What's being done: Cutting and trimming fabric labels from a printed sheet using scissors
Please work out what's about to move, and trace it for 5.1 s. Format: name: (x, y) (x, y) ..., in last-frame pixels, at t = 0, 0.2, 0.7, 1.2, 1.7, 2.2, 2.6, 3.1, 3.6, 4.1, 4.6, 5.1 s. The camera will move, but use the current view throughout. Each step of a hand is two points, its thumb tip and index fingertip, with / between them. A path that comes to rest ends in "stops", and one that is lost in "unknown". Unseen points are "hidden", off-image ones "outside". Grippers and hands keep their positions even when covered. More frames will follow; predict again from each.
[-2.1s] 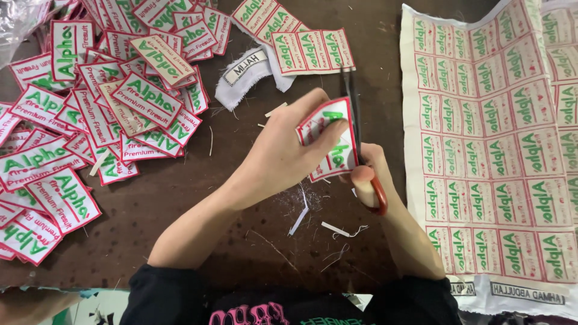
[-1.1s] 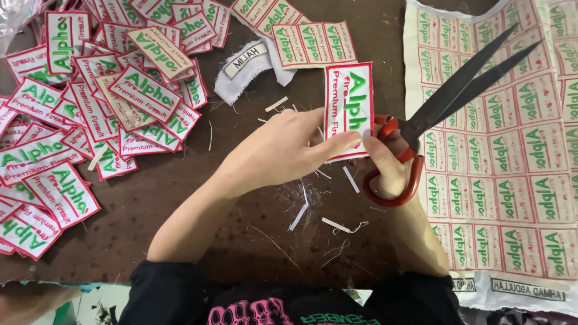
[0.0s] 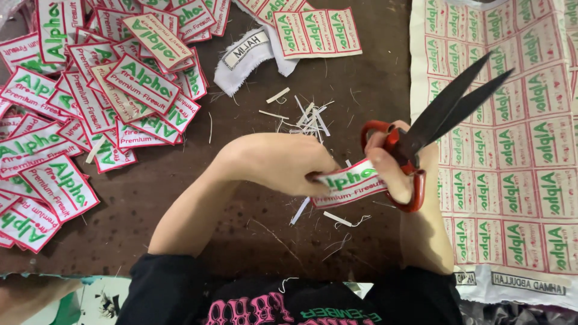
red-handled scissors: (409, 146) (439, 133) (353, 144) (355, 141) (354, 141) (355, 141) (356, 140) (355, 141) (344, 175) (345, 182) (340, 183) (345, 187)
single Alpha fabric label: (348, 183) (361, 93) (298, 39) (305, 44) (307, 48) (304, 45) (317, 58) (307, 57) (298, 123) (293, 149) (290, 155) (294, 155)
left hand: (327, 189)/(325, 190) (322, 128)/(342, 120) (320, 75)/(320, 93) (330, 83)/(319, 110) (331, 90)/(327, 106) (331, 87)/(326, 107) (339, 99)/(328, 120) (333, 86)/(333, 104) (322, 148)/(328, 142) (326, 166)/(326, 150) (320, 173)/(320, 157) (309, 171)/(311, 160)
right hand: (364, 150)/(365, 154) (422, 144)/(385, 139) (359, 160)/(326, 158) (357, 158)/(333, 158) (356, 159)/(341, 161) (361, 160)/(354, 165) (366, 161)/(355, 162) (357, 156)/(350, 161) (342, 186)/(339, 193) (325, 214)/(347, 186) (321, 210)/(342, 188) (322, 213)/(348, 193)

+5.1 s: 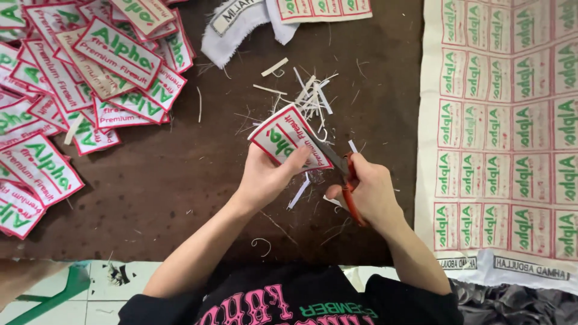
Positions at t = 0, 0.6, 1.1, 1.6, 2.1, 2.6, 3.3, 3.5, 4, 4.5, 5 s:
red-handled scissors: (346, 172) (342, 172) (343, 169) (344, 171) (344, 171) (342, 168) (342, 167) (342, 167) (376, 158) (359, 176) (363, 181)
single Alpha fabric label: (289, 138) (291, 146) (297, 151) (305, 156) (308, 161) (311, 165) (316, 163) (315, 163) (300, 173) (296, 171) (293, 169)
left hand: (307, 156)/(309, 143) (311, 156)/(314, 142) (308, 152)/(310, 137) (312, 152)/(313, 142) (320, 158)/(318, 151) (321, 151)/(318, 146) (325, 152)/(321, 151) (322, 152)/(320, 149) (322, 165)/(322, 160) (313, 168)/(319, 166) (305, 168)/(322, 160)
right hand: (320, 200)/(349, 177) (317, 199)/(347, 177) (316, 201)/(345, 177) (318, 201)/(346, 174) (318, 201)/(347, 177) (322, 206)/(343, 175) (322, 202)/(345, 172) (323, 204)/(344, 176) (357, 173)/(344, 174) (336, 192)/(344, 181) (340, 214)/(377, 182)

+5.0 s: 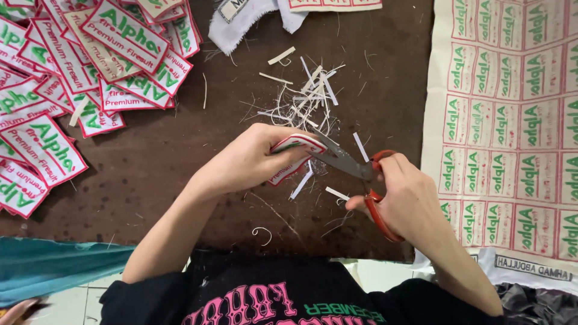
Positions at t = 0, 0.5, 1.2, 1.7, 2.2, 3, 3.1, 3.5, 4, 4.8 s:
single Alpha fabric label: (295, 156) (297, 163) (294, 163) (296, 165) (297, 167) (299, 169) (297, 169) (299, 171) (301, 175) (305, 175)
left hand: (308, 155)/(325, 148) (308, 157)/(334, 148) (305, 153)/(329, 142) (308, 157)/(327, 152) (308, 165)/(327, 165) (302, 169)/(307, 180) (305, 169)/(309, 181) (310, 175)/(315, 184) (304, 166)/(313, 175) (303, 165)/(308, 173)
right hand: (341, 204)/(379, 174) (343, 208)/(379, 178) (345, 184)/(377, 162) (342, 194)/(382, 160) (341, 206)/(376, 168) (340, 210)/(377, 177) (342, 211)/(377, 181) (338, 213)/(377, 182) (342, 206)/(381, 186) (333, 208)/(371, 180)

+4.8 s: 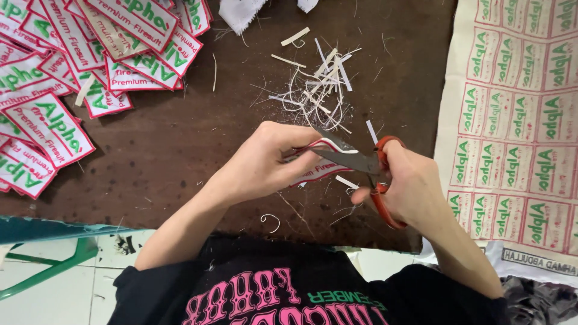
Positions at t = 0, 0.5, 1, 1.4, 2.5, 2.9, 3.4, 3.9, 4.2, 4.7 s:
red-handled scissors: (372, 165) (370, 165) (363, 164) (359, 166) (399, 136) (412, 133) (405, 137) (392, 149) (383, 153) (374, 157)
single Alpha fabric label: (319, 162) (320, 164) (317, 176) (311, 179) (150, 11) stops
short strip of Alpha labels: outside outside outside outside outside outside outside (386, 51) (367, 48) (367, 53)
left hand: (319, 152)/(323, 160) (316, 150)/(320, 157) (322, 163)/(323, 170) (325, 162)/(309, 180) outside outside outside (315, 51)/(332, 34) (350, 116)/(348, 90) (337, 108)/(349, 83)
right hand: (343, 197)/(384, 170) (348, 184)/(382, 173) (337, 198)/(377, 171) (336, 201)/(374, 175) (378, 151)/(400, 118) (402, 138)/(407, 116) (411, 168)/(380, 136) (390, 179)/(374, 161) (362, 181)/(373, 135) (386, 191)/(351, 150)

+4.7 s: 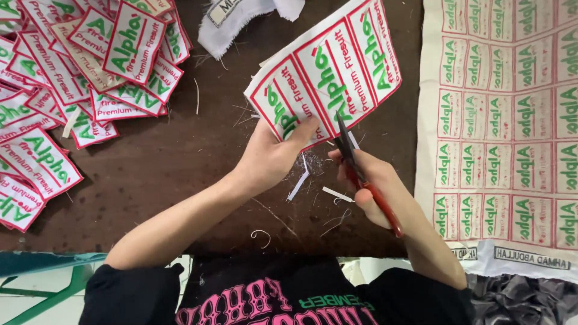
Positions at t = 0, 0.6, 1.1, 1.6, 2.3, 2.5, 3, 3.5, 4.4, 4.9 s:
red-handled scissors: (354, 167) (351, 165) (351, 166) (349, 163) (347, 164) (348, 167) (349, 167) (349, 167) (342, 165) (341, 164)
short strip of Alpha labels: (327, 77) (334, 77) (334, 76) (336, 74) (347, 85) (348, 86) (352, 90) (349, 92) (344, 103) (346, 105)
left hand: (314, 124)/(323, 100) (311, 122)/(326, 101) (309, 124)/(325, 102) (308, 123)/(326, 97) (315, 134)/(334, 112) (317, 138)/(336, 116) (322, 145)/(338, 121) (323, 144)/(332, 115) (308, 122)/(305, 119) (308, 119)/(305, 116)
right hand: (365, 200)/(334, 162) (362, 198)/(333, 171) (362, 199)/(335, 174) (360, 196)/(338, 177) (363, 201)/(330, 174) (359, 202)/(330, 175) (362, 201)/(335, 179) (354, 198)/(338, 184) (336, 191)/(332, 158) (335, 185)/(324, 180)

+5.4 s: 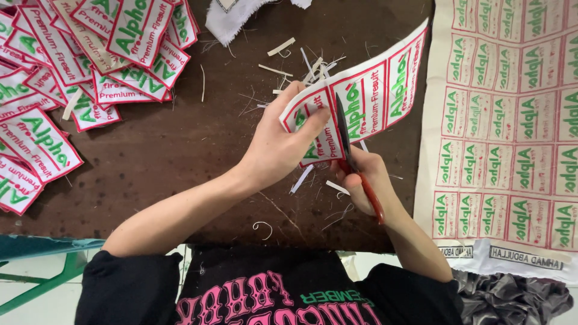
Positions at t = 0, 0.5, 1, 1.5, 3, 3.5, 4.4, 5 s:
red-handled scissors: (348, 158) (348, 162) (349, 163) (348, 160) (363, 145) (362, 157) (346, 141) (363, 136)
short strip of Alpha labels: (363, 101) (368, 106) (373, 111) (369, 102) (357, 104) stops
single Alpha fabric label: hidden hidden hidden hidden (301, 111) (297, 128) (287, 102) (295, 80)
left hand: (322, 113)/(320, 110) (322, 118)/(321, 117) (326, 122)/(326, 121) (321, 112)/(320, 110) (319, 97)/(325, 94) (321, 126)/(321, 121) (335, 101)/(334, 114) (346, 86)/(338, 108)
right hand: (351, 183)/(332, 174) (345, 181)/(334, 175) (351, 184)/(338, 177) (344, 176)/(340, 175) (370, 168)/(350, 167) (359, 184)/(366, 182) (356, 166)/(331, 172) (378, 153)/(332, 160)

